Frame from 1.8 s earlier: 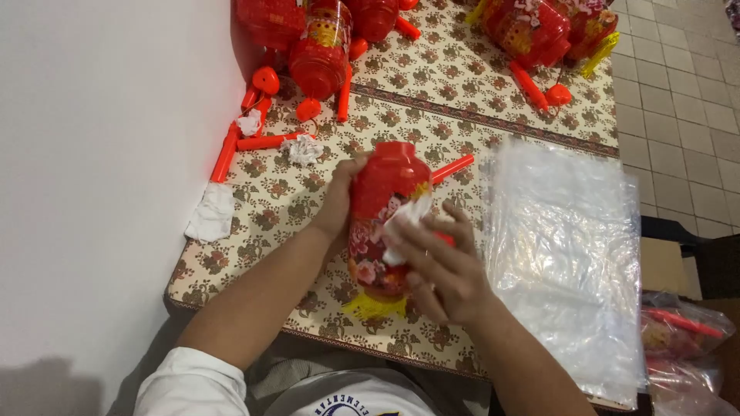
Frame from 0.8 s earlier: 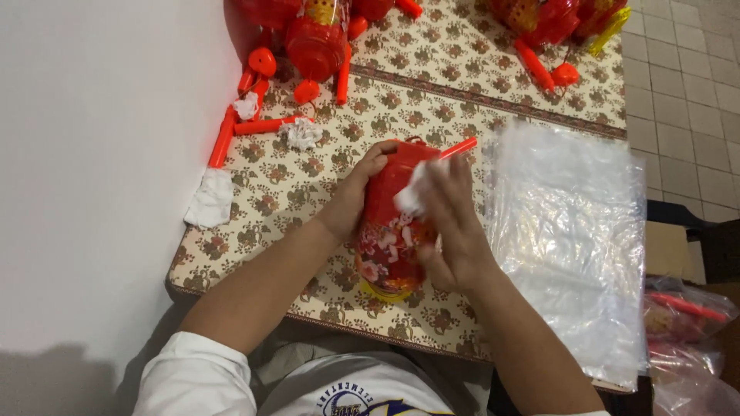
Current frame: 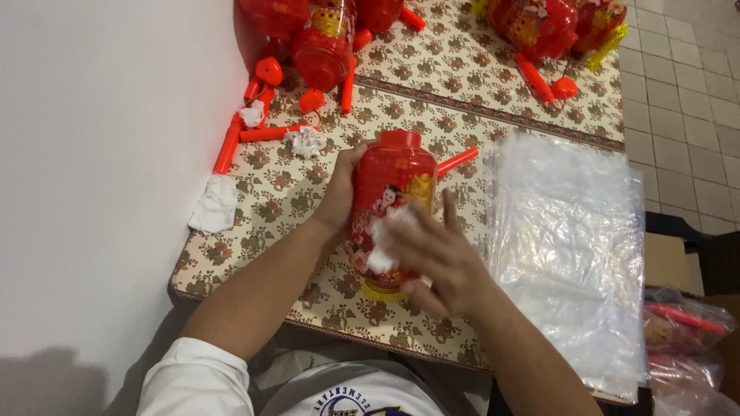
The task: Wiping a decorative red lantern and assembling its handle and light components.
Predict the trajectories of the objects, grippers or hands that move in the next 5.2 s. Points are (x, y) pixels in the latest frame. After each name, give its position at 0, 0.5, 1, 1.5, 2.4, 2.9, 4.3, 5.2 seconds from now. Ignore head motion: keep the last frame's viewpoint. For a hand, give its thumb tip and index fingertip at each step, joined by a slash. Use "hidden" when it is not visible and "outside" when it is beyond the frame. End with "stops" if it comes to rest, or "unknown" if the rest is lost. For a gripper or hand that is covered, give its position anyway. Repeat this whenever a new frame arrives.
red decorative lantern with yellow tassel: (393, 210) (396, 222) (395, 236) (400, 239) (404, 225) (394, 212) (403, 226) (401, 230)
crumpled white tissue: (390, 237) (439, 181) (425, 212) (421, 204) (450, 189) (433, 207) (445, 179) (444, 193)
left hand: (361, 150)/(387, 143) (379, 155)/(400, 153) (408, 180)/(418, 180) (420, 184)/(419, 180) (387, 163)/(404, 166) (373, 147)/(395, 148) (421, 210)/(411, 169) (414, 205)/(417, 170)
right hand: (400, 293)/(373, 241) (439, 240)/(449, 169) (428, 239)/(409, 198) (423, 219)/(420, 205) (456, 204)/(455, 189) (436, 217)/(437, 210) (456, 191)/(445, 191) (449, 208)/(446, 199)

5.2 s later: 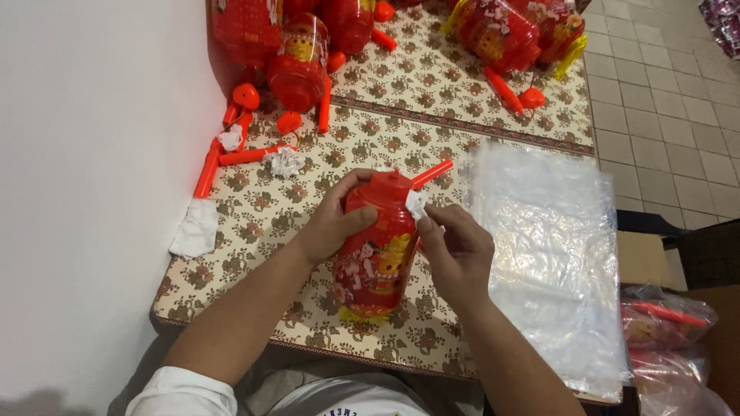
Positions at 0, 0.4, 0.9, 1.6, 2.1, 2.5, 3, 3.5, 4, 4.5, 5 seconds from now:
crumpled white tissue: (416, 205) (421, 204) (431, 196) (434, 200) (431, 200) (417, 208) (417, 186) (402, 203) (416, 189) (407, 194) (395, 205)
left hand: (385, 218)/(391, 183) (385, 201)/(391, 174) (389, 233)/(393, 183) (376, 215)/(388, 167) (374, 197)/(390, 170) (381, 206)/(394, 174) (405, 212)/(400, 176) (393, 219)/(391, 183) (377, 194)/(384, 172) (357, 180)/(376, 167) (368, 190)/(380, 162)
right hand: (423, 219)/(419, 210) (428, 216)/(423, 208) (439, 203)/(431, 207) (440, 214)/(436, 204) (442, 212)/(435, 198) (425, 242)/(419, 201) (419, 220)/(420, 180) (409, 247)/(407, 197) (417, 235)/(418, 180) (410, 263)/(410, 187) (392, 273)/(396, 199)

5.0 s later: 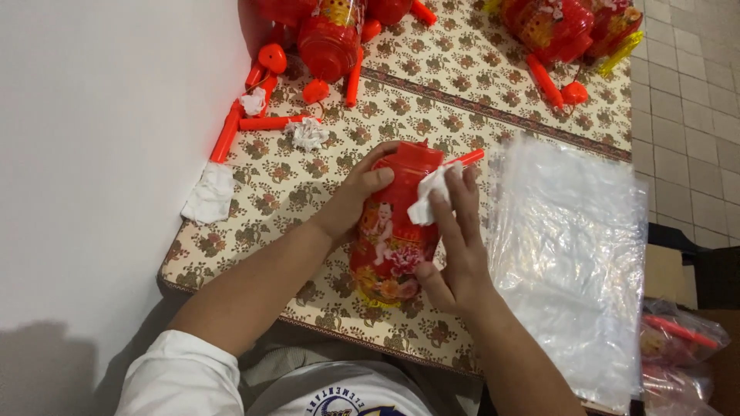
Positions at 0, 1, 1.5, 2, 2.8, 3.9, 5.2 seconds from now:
red decorative lantern with yellow tassel: (398, 222) (404, 221) (407, 221) (406, 221) (408, 220) (417, 209) (415, 218)
crumpled white tissue: (430, 194) (454, 186) (465, 176) (463, 183) (448, 229) (468, 207) (456, 213)
left hand: (400, 175)/(412, 145) (400, 164)/(413, 146) (399, 165)/(420, 142) (398, 177)/(422, 147) (395, 237)/(421, 161) (423, 252)/(421, 148) (413, 246)/(424, 155)
right hand: (421, 267)/(433, 188) (456, 239)/(459, 178) (458, 227)/(455, 168) (451, 240)/(459, 175) (451, 291)/(446, 215) (465, 241)/(475, 189) (448, 275)/(457, 209)

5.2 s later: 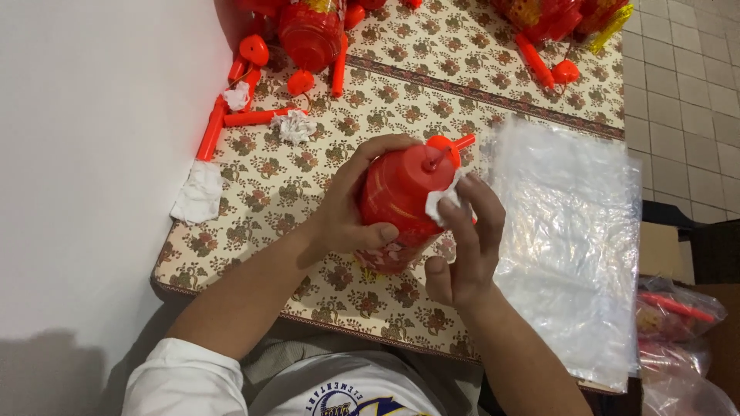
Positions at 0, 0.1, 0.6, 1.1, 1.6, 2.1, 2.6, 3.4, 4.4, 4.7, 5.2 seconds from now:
crumpled white tissue: (444, 201) (445, 203) (456, 186) (462, 182) (455, 181) (432, 196) (436, 197) (452, 186) (444, 177) (446, 172) (427, 186)
left hand: (401, 237)/(409, 144) (405, 240)/(409, 148) (405, 234)/(405, 140) (401, 243)/(412, 142) (403, 229)/(418, 144) (400, 220)/(415, 147) (399, 225)/(414, 146) (405, 246)/(410, 150) (403, 198)/(411, 145) stops
right hand: (438, 264)/(445, 197) (446, 256)/(442, 197) (466, 234)/(458, 182) (461, 237)/(466, 181) (461, 223)/(454, 176) (450, 243)/(434, 194) (441, 248)/(436, 191) (447, 240)/(453, 172) (438, 237)/(443, 179) (440, 233)/(447, 173) (409, 264)/(419, 201)

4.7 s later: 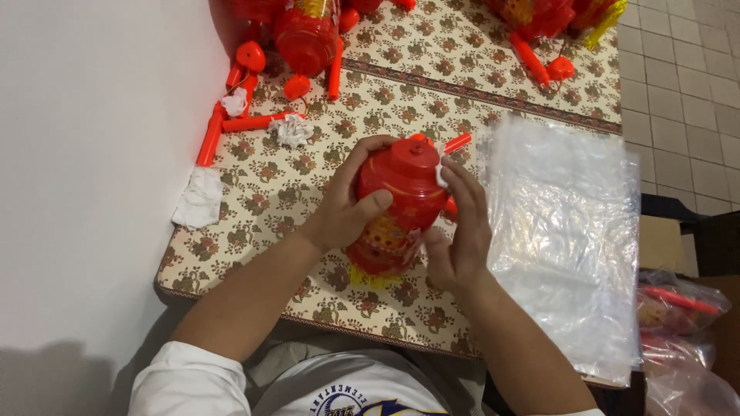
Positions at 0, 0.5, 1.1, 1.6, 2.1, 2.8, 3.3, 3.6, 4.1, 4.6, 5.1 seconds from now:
red decorative lantern with yellow tassel: (395, 208) (391, 206) (396, 221) (394, 226) (394, 214) (387, 200) (383, 203) (388, 204) (392, 204) (395, 210) (398, 211)
crumpled white tissue: (441, 171) (422, 186) (441, 173) (444, 199) (442, 177) (425, 176) (432, 184) (437, 183) (443, 192) (434, 202) (442, 195)
left hand: (401, 200)/(406, 146) (397, 197)/(397, 143) (374, 230)/(409, 155) (354, 261)/(401, 163) (381, 214)/(402, 149) (340, 133)/(396, 149) (337, 130)/(404, 145) (344, 144)/(401, 140) (346, 167)/(384, 130) (365, 183)/(399, 138) (367, 189)/(403, 142)
right hand: (435, 232)/(441, 172) (406, 263)/(414, 200) (438, 256)/(444, 179) (425, 273)/(441, 212) (441, 236)/(447, 182) (423, 242)/(428, 173) (436, 248)/(431, 183) (438, 230)/(442, 176) (443, 229)/(448, 175) (439, 243)/(440, 178) (448, 242)/(446, 176)

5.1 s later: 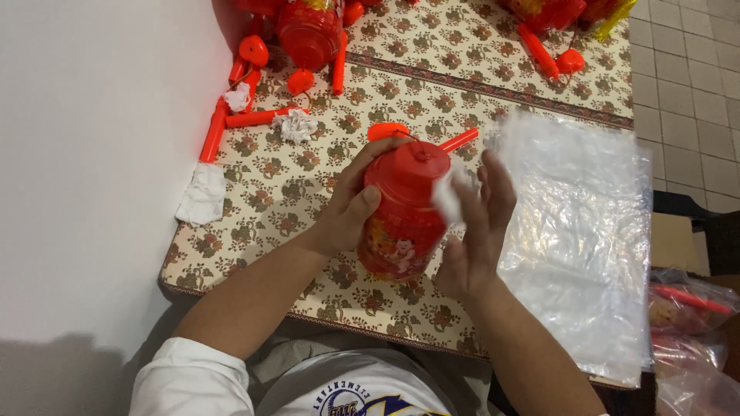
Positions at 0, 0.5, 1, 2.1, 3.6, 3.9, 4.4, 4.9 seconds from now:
red decorative lantern with yellow tassel: (404, 210) (402, 210) (403, 216) (401, 216) (380, 190) (383, 215) (385, 223) (398, 181)
crumpled white tissue: (449, 194) (454, 185) (459, 177) (450, 172) (388, 250) (435, 213) (450, 204) (450, 176)
left hand: (371, 188)/(408, 139) (369, 179)/(408, 135) (400, 196)/(416, 141) (404, 207)/(412, 148) (319, 128)/(393, 144) (354, 131)/(410, 151) (366, 153)/(411, 152) (361, 149)/(370, 114)
right hand: (454, 242)/(453, 175) (456, 239)/(458, 169) (476, 207)/(462, 166) (460, 236)/(450, 188) (403, 281)/(394, 269) (438, 243)/(442, 190) (452, 202)/(451, 194) (462, 194)/(452, 168)

